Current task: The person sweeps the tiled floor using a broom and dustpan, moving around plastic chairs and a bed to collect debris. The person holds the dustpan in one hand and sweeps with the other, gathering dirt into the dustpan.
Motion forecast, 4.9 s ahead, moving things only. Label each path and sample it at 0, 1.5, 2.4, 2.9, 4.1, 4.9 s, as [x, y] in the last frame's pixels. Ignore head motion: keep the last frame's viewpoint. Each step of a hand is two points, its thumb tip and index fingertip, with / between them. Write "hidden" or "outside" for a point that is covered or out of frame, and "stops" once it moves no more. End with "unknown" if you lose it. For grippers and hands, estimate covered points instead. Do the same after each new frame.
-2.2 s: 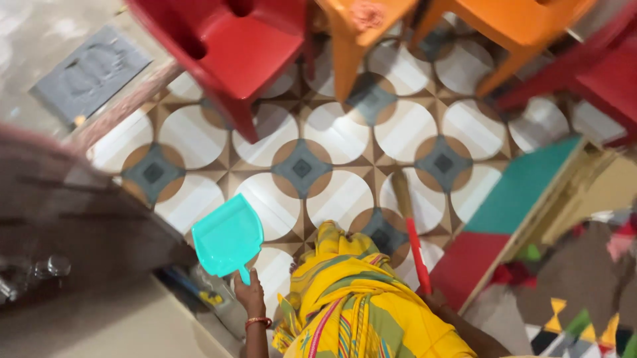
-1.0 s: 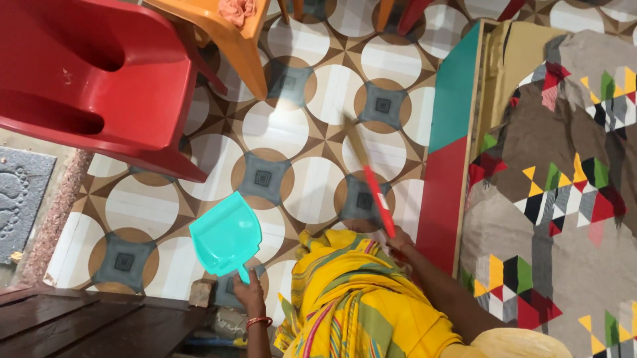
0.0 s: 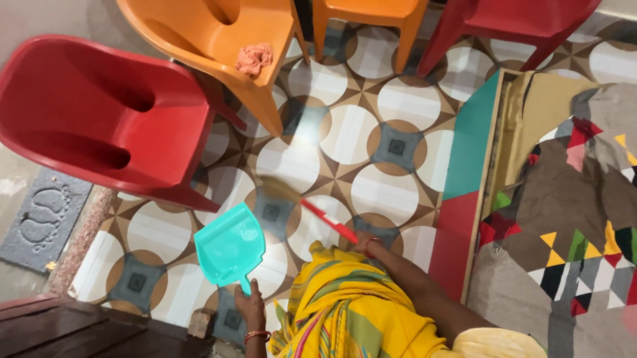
turquoise plastic dustpan: [230, 246] [273, 178] [258, 129] [275, 114] [325, 70] [324, 62]
grass broom with red handle: [309, 207] [423, 174] [333, 136] [443, 135] [478, 79] [399, 52]
left hand: [255, 277]/[251, 284] [288, 212]/[286, 220] [271, 160]/[269, 168] [290, 145]/[286, 153] [343, 99]/[338, 107] [345, 88]/[340, 97]
right hand: [350, 250]/[349, 240] [408, 220]/[410, 220] [371, 182]/[374, 174] [416, 164]/[419, 164] [457, 115]/[456, 121] [439, 94]/[428, 79]

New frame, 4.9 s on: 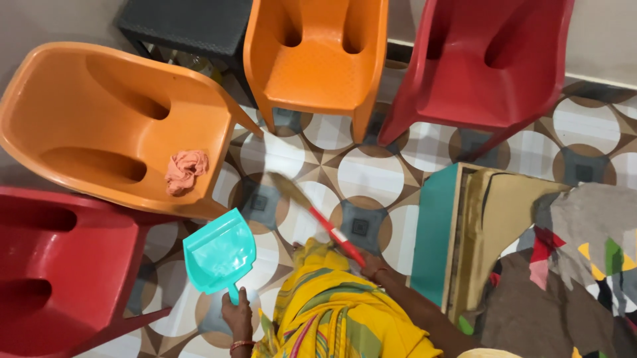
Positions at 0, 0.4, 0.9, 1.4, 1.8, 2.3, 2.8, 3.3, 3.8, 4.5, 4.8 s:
turquoise plastic dustpan: [220, 253] [203, 232] [196, 208] [203, 203] [220, 199] [243, 224] [236, 261] [219, 294] [234, 339] [253, 339] outside
grass broom with red handle: [316, 214] [348, 175] [281, 202] [354, 143] [317, 137] [354, 116] [314, 144] [260, 177] [247, 152] [264, 168] [261, 215]
left hand: [243, 287]/[239, 293] [229, 264]/[226, 270] [221, 236]/[219, 243] [232, 227]/[230, 235] [249, 222]/[247, 230] [275, 243]/[276, 251] [274, 274]/[275, 281] [258, 300]/[261, 307] [270, 328]/[269, 339] [287, 321]/[293, 326] [293, 344]/[296, 350]
right hand: [358, 267]/[349, 245] [350, 219]/[351, 219] [334, 227]/[330, 214] [354, 185]/[354, 175] [350, 172]/[349, 161] [352, 149]/[354, 150] [342, 175]/[343, 170] [308, 197]/[303, 192] [261, 181]/[265, 180] [298, 194]/[300, 191] [290, 237]/[293, 237]

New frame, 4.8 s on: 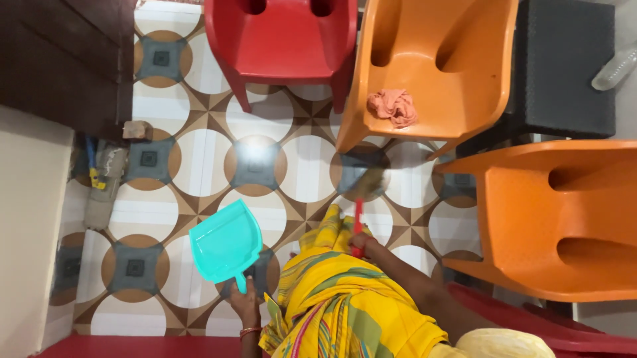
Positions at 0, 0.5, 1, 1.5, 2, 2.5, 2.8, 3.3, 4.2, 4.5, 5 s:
turquoise plastic dustpan: [226, 243] [191, 260] [203, 264] [227, 238] [228, 254] [209, 255] [203, 259] [197, 244] [162, 262] [150, 263] [135, 289]
grass broom with red handle: [360, 204] [311, 172] [300, 165] [345, 125] [297, 119] [243, 154] [236, 199] [249, 111] [228, 133] [198, 145] [189, 218]
left hand: [249, 273]/[244, 275] [222, 290]/[209, 292] [237, 284]/[236, 291] [261, 257]/[255, 261] [265, 267]/[267, 273] [249, 264]/[239, 277] [240, 264]/[232, 278] [228, 251]/[218, 263] [199, 266]/[203, 271] [183, 267]/[175, 279] [173, 288]/[180, 294]
right hand: [343, 239]/[344, 242] [319, 224]/[321, 223] [310, 206]/[313, 206] [340, 164]/[342, 165] [318, 163]/[322, 159] [287, 186]/[283, 180] [284, 189]/[283, 184] [285, 138]/[285, 133] [265, 159]/[266, 154] [239, 176]/[240, 167] [233, 207]/[235, 202]

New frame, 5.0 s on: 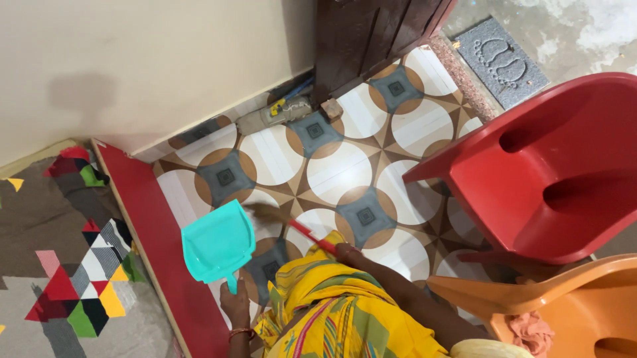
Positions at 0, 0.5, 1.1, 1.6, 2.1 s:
turquoise plastic dustpan: [219, 242] [233, 239] [227, 245] [255, 206] [280, 172]
grass broom with red handle: [295, 225] [363, 186] [288, 214] [410, 161] [381, 196]
left hand: [241, 275]/[239, 282] [251, 270]/[250, 277] [249, 275]/[247, 281] [272, 239]/[266, 243] [292, 209]/[285, 214]
right hand: [331, 260]/[334, 254] [355, 231]/[361, 230] [321, 249]/[326, 243] [395, 207]/[403, 204] [398, 243]/[403, 238]

